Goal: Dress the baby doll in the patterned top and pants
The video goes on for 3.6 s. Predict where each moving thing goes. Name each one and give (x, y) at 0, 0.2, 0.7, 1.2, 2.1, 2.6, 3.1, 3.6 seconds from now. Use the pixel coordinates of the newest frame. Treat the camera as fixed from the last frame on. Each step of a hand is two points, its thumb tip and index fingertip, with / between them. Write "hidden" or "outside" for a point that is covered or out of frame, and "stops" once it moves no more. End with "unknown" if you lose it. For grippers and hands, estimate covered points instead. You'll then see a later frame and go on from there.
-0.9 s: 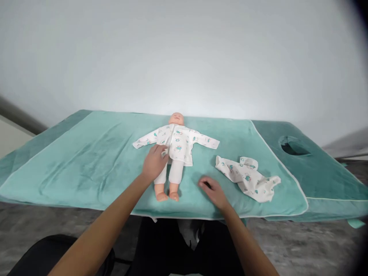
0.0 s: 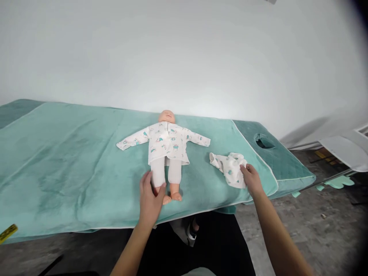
white patterned baby pants: (231, 168) (219, 167) (188, 199) (188, 207) (188, 196) (187, 228) (179, 214) (194, 208)
left hand: (162, 184)/(153, 172) (163, 176)/(155, 164) (168, 181)/(167, 171) (184, 199)/(184, 200) (180, 201)/(182, 192) (165, 204)/(160, 203) (158, 194)/(151, 192) (185, 190)/(183, 194)
right hand: (238, 163)/(239, 166) (227, 157)/(222, 157) (204, 183)/(207, 182) (208, 203)/(201, 201) (203, 194)/(204, 187) (215, 202)/(214, 192) (192, 208)/(198, 211) (193, 184)/(192, 186)

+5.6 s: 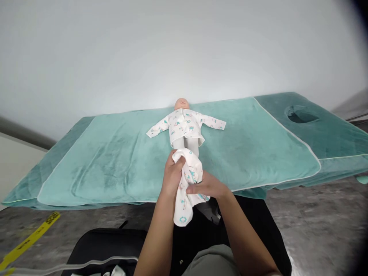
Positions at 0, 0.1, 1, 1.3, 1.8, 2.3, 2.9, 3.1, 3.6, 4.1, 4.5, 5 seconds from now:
white patterned baby pants: (186, 184) (188, 185) (191, 165) (184, 162) (182, 165) (185, 170) (191, 180) (192, 177) (190, 164) (184, 157) (183, 155) (177, 159)
left hand: (188, 157)/(185, 155) (192, 163)/(190, 158) (189, 149)/(186, 145) (184, 142)/(183, 138) (185, 151)/(184, 145) (183, 153)/(185, 154) (193, 167)/(192, 164) (192, 165)/(192, 161) (193, 147)/(193, 143) (180, 134)/(175, 140) (173, 142)/(172, 144) (172, 142)/(173, 141)
right hand: (188, 191)/(182, 174) (194, 176)/(189, 166) (197, 148)/(186, 152) (187, 156)/(189, 157) (190, 151)/(185, 142) (189, 152)/(190, 147) (198, 163)/(199, 162) (200, 161)/(197, 155) (202, 147)/(203, 144) (209, 146)/(206, 144) (200, 140)/(199, 141) (178, 144)/(179, 146)

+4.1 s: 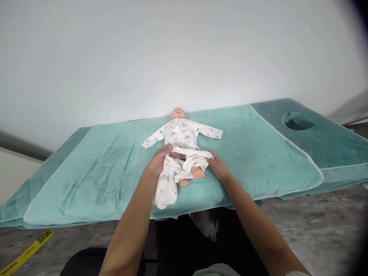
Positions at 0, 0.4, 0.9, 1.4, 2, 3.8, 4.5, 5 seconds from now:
white patterned baby pants: (179, 170) (179, 168) (172, 172) (171, 173) (172, 172) (174, 176) (177, 174) (176, 174)
left hand: (174, 148)/(169, 153) (168, 154)/(167, 156) (167, 154)/(169, 153) unknown
right hand: (205, 158)/(202, 155) (196, 153)/(195, 153) (173, 156)/(174, 158) (170, 158)/(170, 156) (171, 160)/(176, 163) (172, 165)/(175, 167) (173, 160)/(176, 163) (181, 158)/(178, 154)

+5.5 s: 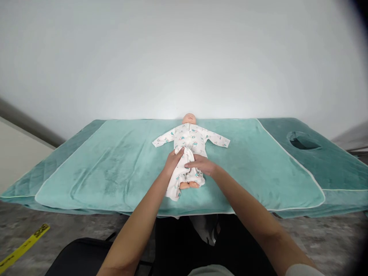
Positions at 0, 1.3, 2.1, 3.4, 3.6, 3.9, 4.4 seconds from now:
white patterned baby pants: (183, 172) (191, 170) (186, 172) (182, 183) (180, 184) (181, 184) (181, 181)
right hand: (186, 165)/(184, 161) (189, 161)/(187, 157) (187, 170)/(183, 164) (191, 185)/(183, 174) (189, 186)/(181, 175) (188, 186)/(180, 175) (187, 178)/(182, 175)

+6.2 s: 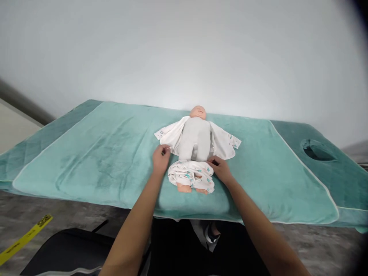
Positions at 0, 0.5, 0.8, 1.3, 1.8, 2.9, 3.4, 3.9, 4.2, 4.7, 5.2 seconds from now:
white patterned baby pants: (191, 176) (190, 184) (190, 186) (192, 184) (191, 175) (194, 162) (193, 157) (194, 160) (193, 161) (193, 159) (193, 158)
left hand: (170, 150)/(171, 150) (180, 178)/(181, 173) (180, 184)/(178, 180) (180, 182)/(181, 178) (178, 169)/(181, 168) (184, 138)/(184, 138) (183, 128)/(183, 130) (187, 125)/(188, 127) (186, 131)/(186, 132) (191, 129)/(191, 132) (188, 129)/(183, 132)
right hand: (206, 162)/(209, 165) (204, 180)/(204, 178) (207, 184)/(205, 181) (209, 174)/(211, 176) (205, 162)/(204, 164) (209, 141)/(208, 141) (208, 132)/(207, 134) (208, 129)/(209, 130) (204, 130)/(205, 131) stops

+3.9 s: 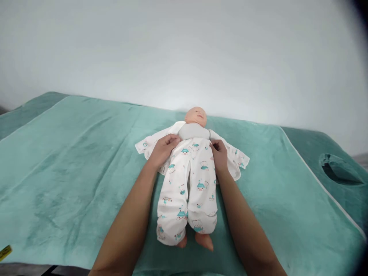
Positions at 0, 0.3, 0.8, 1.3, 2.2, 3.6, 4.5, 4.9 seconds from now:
white patterned baby pants: (189, 186) (188, 189) (188, 189) (187, 189) (186, 185) (186, 180) (186, 181) (186, 175)
left hand: (180, 140)/(181, 142) (179, 147)/(178, 148) (186, 147)/(186, 150) (181, 151)/(174, 153) (178, 139)/(176, 141) (176, 153)/(170, 148) (175, 137)/(173, 138) (175, 133)/(171, 132)
right hand: (210, 143)/(211, 144) (205, 146)/(205, 146) (208, 145)/(207, 146) (205, 147)/(204, 147) (212, 141)/(213, 146) (209, 151)/(213, 149) (211, 142)/(207, 143) (213, 133)/(212, 141)

